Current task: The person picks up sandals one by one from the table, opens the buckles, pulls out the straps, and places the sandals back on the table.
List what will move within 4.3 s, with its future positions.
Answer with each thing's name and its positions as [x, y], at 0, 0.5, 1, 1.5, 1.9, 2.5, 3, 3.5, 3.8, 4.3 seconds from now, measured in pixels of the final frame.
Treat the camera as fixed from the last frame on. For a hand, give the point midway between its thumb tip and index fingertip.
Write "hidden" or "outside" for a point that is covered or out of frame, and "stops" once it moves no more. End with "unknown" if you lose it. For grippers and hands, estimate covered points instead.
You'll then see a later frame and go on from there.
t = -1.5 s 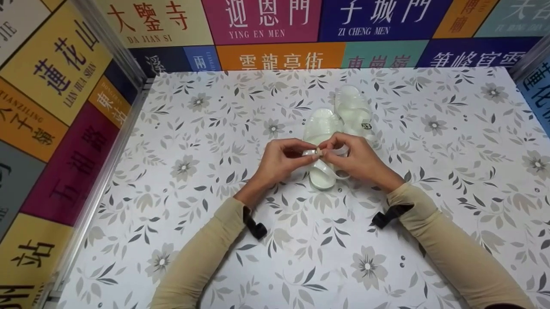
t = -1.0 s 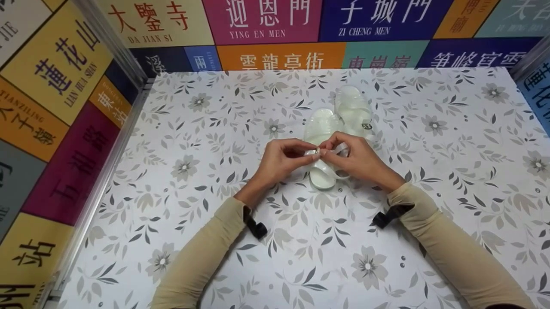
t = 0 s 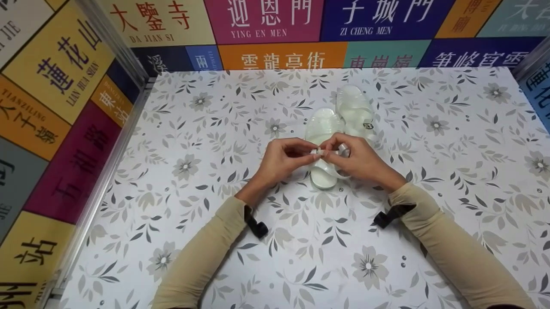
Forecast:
pale green buckled sandal: [325, 149] [324, 149] [325, 148] [324, 149] [324, 149] [325, 148] [325, 148] [322, 141] [317, 134] [316, 120]
left hand: [323, 149] [323, 148] [323, 148] [321, 148] [319, 144] [310, 138] [313, 145] [312, 142] [308, 136] [308, 124]
right hand: [330, 151] [335, 147] [335, 142] [335, 133] [348, 128] [345, 154] [340, 150] [337, 146] [332, 138] [333, 121]

